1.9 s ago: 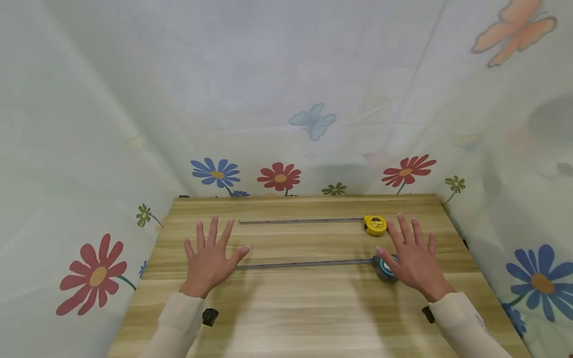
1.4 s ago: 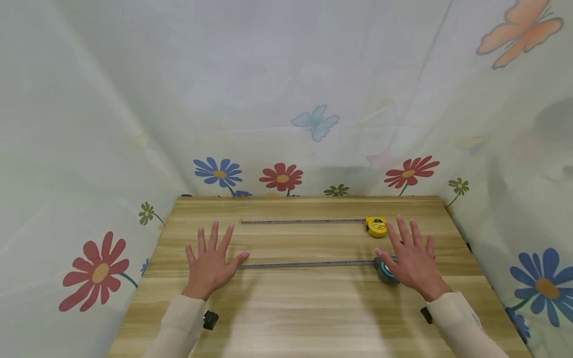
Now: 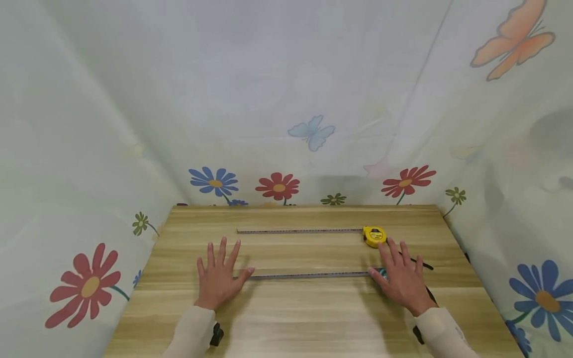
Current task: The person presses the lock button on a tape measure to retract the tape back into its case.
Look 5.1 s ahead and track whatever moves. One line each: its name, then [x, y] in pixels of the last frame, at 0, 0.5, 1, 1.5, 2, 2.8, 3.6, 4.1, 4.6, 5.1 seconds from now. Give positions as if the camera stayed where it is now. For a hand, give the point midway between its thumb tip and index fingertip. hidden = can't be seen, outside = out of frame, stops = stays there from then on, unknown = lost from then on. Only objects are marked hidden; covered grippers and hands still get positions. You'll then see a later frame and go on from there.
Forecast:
blue and grey tape measure: [380, 274] [380, 274] [380, 274] [380, 274] [380, 274] [380, 274] [386, 272] [390, 263] [393, 258] [397, 251]
right hand: [366, 253] [367, 258] [365, 263] [365, 265] [365, 268] [366, 270] [372, 266] [377, 259] [378, 253] [382, 246]

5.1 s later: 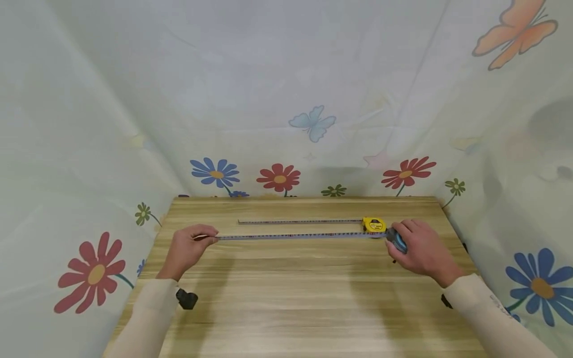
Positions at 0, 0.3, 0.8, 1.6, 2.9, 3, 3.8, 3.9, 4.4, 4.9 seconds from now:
blue and grey tape measure: [396, 240] [400, 236] [408, 237] [411, 237] [408, 232] [408, 232] [403, 228] [403, 226] stops
left hand: [215, 235] [214, 233] [216, 230] [215, 228] [211, 226] [211, 227] [216, 223] [217, 222] [223, 218] [227, 217]
right hand: [382, 236] [385, 233] [392, 233] [395, 232] [391, 229] [391, 229] [387, 224] [386, 224] [385, 219] [386, 219]

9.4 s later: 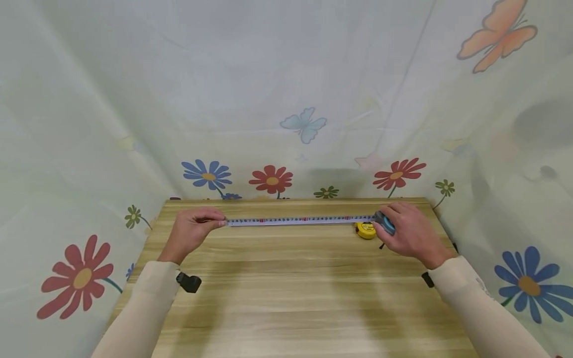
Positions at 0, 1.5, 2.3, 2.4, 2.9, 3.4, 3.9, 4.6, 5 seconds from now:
blue and grey tape measure: [385, 223] [383, 222] [381, 223] [381, 225] [379, 224] [379, 224] [376, 224] stops

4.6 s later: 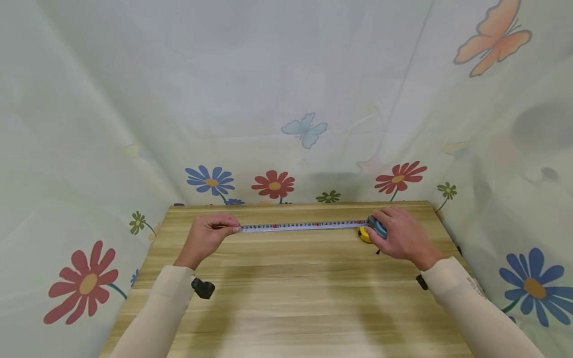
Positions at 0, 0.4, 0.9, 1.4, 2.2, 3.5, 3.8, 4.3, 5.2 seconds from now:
blue and grey tape measure: [377, 227] [375, 227] [374, 227] [373, 228] [371, 228] [370, 229] [370, 229] [367, 229] [364, 230]
right hand: [361, 224] [361, 224] [358, 225] [358, 226] [356, 228] [354, 227] [354, 227] [352, 228] [349, 229]

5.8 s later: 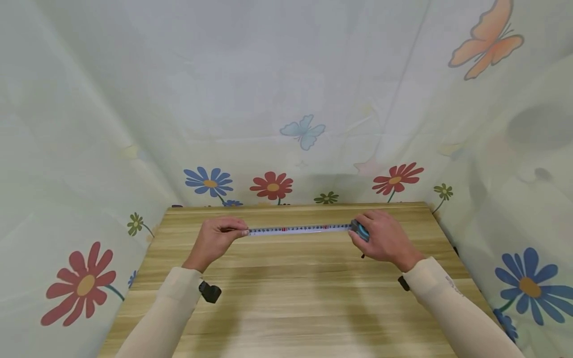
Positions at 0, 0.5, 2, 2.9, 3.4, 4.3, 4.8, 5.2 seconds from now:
blue and grey tape measure: [359, 230] [359, 230] [353, 229] [349, 229] [348, 229] [345, 229] stops
right hand: [345, 228] [344, 229] [339, 229] [336, 229] [335, 229] [333, 229] stops

